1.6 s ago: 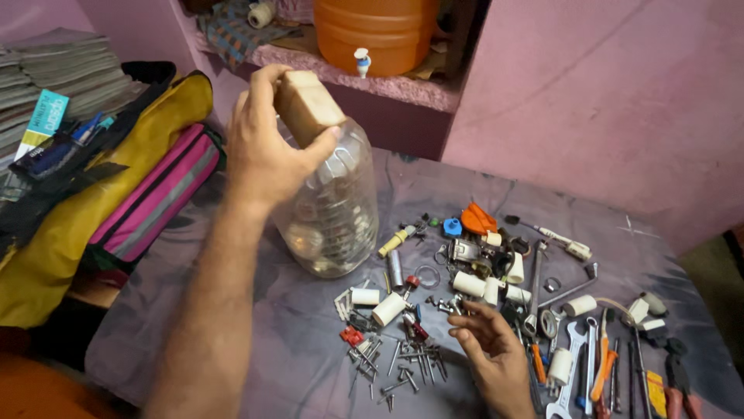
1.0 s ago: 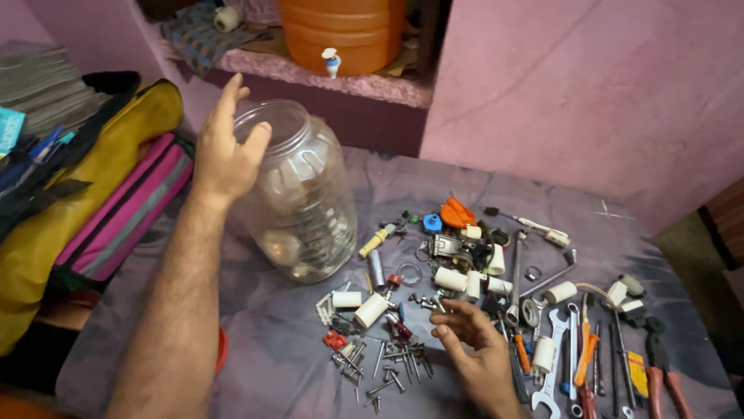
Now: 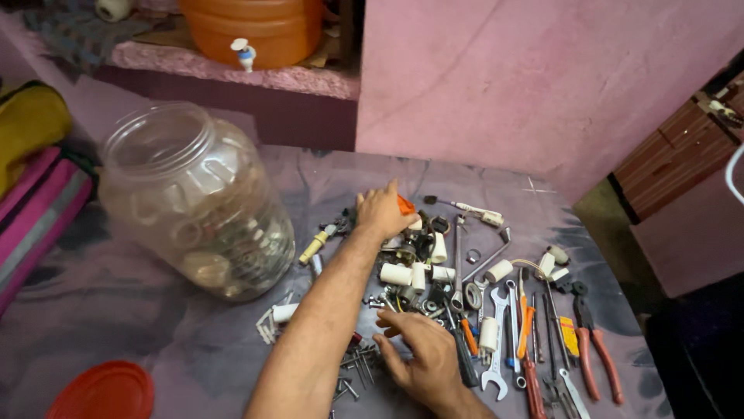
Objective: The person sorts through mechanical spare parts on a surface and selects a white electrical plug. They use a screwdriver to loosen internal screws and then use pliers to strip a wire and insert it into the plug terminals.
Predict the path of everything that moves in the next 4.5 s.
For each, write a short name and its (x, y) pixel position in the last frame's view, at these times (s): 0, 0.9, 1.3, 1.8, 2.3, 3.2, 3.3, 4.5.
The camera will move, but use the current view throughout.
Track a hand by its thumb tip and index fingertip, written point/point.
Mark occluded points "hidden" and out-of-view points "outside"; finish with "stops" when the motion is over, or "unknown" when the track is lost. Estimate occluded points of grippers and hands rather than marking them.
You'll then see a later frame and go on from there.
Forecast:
orange plastic part: (405, 206) (410, 322) (398, 326) (398, 329) (397, 329) (393, 328) (390, 325) (398, 303)
left hand: (418, 221)/(394, 178) (408, 381)/(403, 285) (386, 332)/(401, 287) (388, 327)/(398, 289) (390, 327)/(393, 289) (390, 332)/(391, 284) (394, 334)/(388, 281) (395, 316)/(397, 295)
right hand: (380, 337)/(383, 312) (403, 361)/(428, 280) (400, 360)/(414, 284) (390, 359)/(417, 290) (397, 357)/(418, 290) (381, 372)/(405, 282) (381, 367)/(406, 281) (409, 327)/(416, 311)

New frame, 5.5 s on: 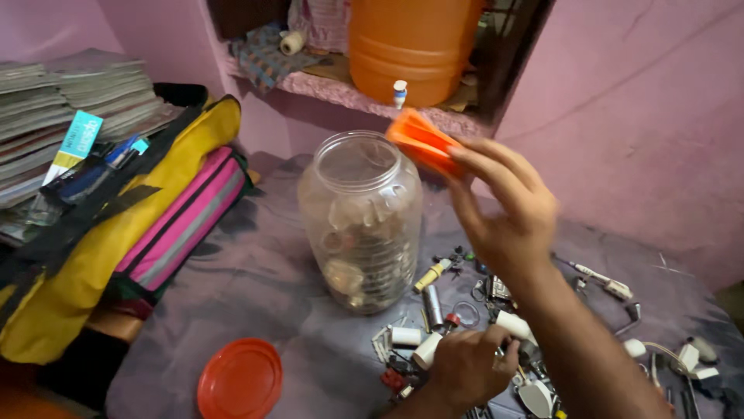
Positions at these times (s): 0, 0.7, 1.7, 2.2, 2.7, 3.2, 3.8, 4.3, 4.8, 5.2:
orange plastic part: (425, 143) (245, 230) stops
small cream connector with wire: (617, 289) (617, 289) (538, 237) (431, 323) hidden hidden hidden hidden hidden hidden
white three-pin plug: (536, 398) (536, 398) (536, 398) (536, 398) (536, 398) (536, 398) (536, 398) (536, 398) (484, 367) (448, 346)
left hand: (516, 345)/(503, 335) (451, 298)/(439, 292) (440, 318)/(429, 307) (417, 301)/(427, 291) (449, 329)/(447, 319) (454, 339)/(453, 330) (453, 338)/(447, 343) (431, 320)/(439, 317) (416, 308)/(420, 321) (424, 316)/(431, 309)
right hand: (452, 173)/(459, 149) (530, 187)/(533, 176) (530, 241)/(538, 227) (430, 340)/(432, 323) (449, 326)/(451, 317) (460, 321)/(459, 325) (475, 314)/(470, 327) (496, 304)/(484, 293) (449, 355)/(455, 334) (461, 336)/(466, 331)

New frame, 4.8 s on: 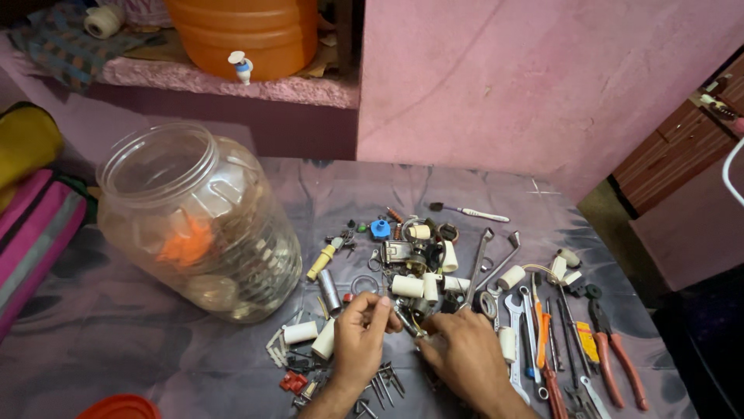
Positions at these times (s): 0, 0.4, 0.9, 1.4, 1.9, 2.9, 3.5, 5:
white three-pin plug: (426, 340) (420, 337) (425, 336) (425, 339) (454, 341) (442, 356) (425, 355) (445, 305)
left hand: (386, 301)/(391, 313) (395, 308)/(402, 300) (411, 318)/(419, 318) (415, 318)/(422, 321) (403, 316)/(411, 309) (413, 321)/(420, 313) (421, 331)/(425, 321) (380, 289)/(387, 280)
right hand: (421, 345)/(427, 324) (433, 326)/(438, 320) (444, 314)/(441, 317) (441, 318)/(434, 317) (454, 310)/(441, 313) (445, 312)/(430, 318) (443, 319)/(436, 320) (444, 320)/(455, 299)

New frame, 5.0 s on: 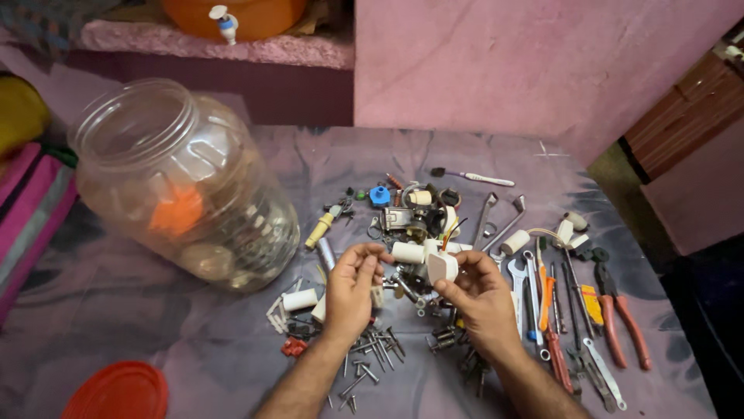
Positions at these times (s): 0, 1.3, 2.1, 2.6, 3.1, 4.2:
white three-pin plug: (442, 268) (349, 245) (330, 231) (357, 242) (377, 256) (384, 263)
black-handled screwdriver: hidden (477, 327) (477, 327) (477, 327) hidden (455, 266)
bunch of metal screws and nails: (371, 357) (353, 360) (371, 305) (397, 289) (397, 306) (397, 306)
left hand: (376, 255)/(384, 245) (328, 241)/(355, 226) (307, 226)/(338, 210) (338, 236)/(367, 221) (357, 247)/(387, 234) (364, 260)/(390, 245)
right hand: (442, 283)/(453, 262) outside/(306, 401) (339, 404)/(322, 373) (358, 332)/(350, 315) (451, 324)/(452, 296) (462, 264)/(462, 249)

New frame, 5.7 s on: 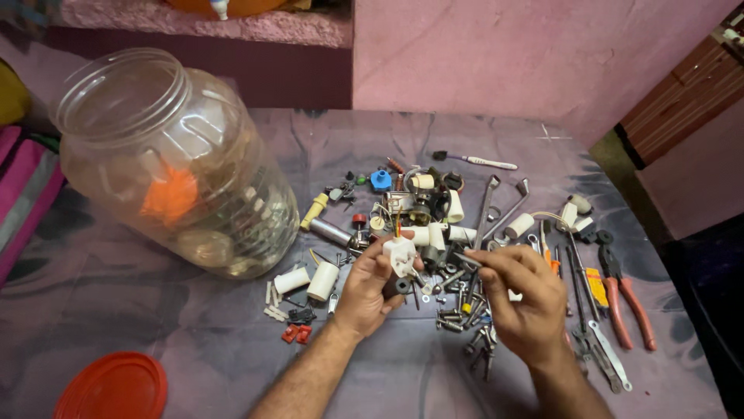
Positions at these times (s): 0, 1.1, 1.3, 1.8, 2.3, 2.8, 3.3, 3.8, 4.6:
black-handled screwdriver: (463, 258) (423, 295) (420, 292) (421, 289) (453, 284) (450, 287) (451, 289) (453, 295) (446, 293)
left hand: (378, 258)/(407, 236) (412, 271)/(414, 242) (411, 270)/(412, 241) (410, 264)/(410, 237) (375, 246)/(405, 239) (370, 241)/(402, 237) (362, 241)/(401, 241) (360, 246)/(401, 245) (392, 260)/(406, 251)
right hand: (482, 268)/(478, 254) (467, 311)/(450, 294) (438, 310)/(443, 283) (453, 290)/(452, 277) (464, 281)/(458, 265) (437, 294)/(449, 273) (439, 295)/(450, 272) (443, 302)/(453, 275) (437, 303)/(446, 279)

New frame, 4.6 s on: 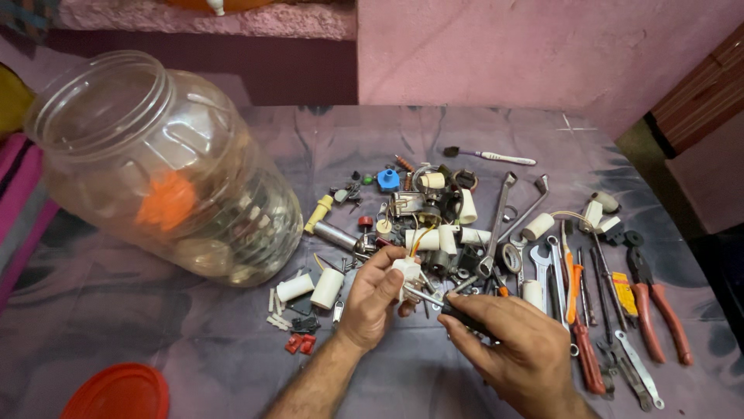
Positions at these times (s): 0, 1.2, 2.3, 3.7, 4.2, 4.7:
white three-pin plug: (407, 276) (402, 282) (402, 357) stops
black-handled screwdriver: (456, 312) (453, 307) (451, 383) (431, 375) (430, 368) (417, 361)
left hand: (397, 271)/(414, 260) (409, 269)/(407, 271) (392, 343)/(398, 350) (388, 334)/(409, 353) (390, 334)/(412, 353) (387, 327)/(412, 346)
right hand: (446, 322)/(455, 296) (441, 317)/(450, 297) (441, 398)/(441, 377) (426, 394)/(441, 377) (428, 385)/(450, 373) (421, 372)/(437, 358)

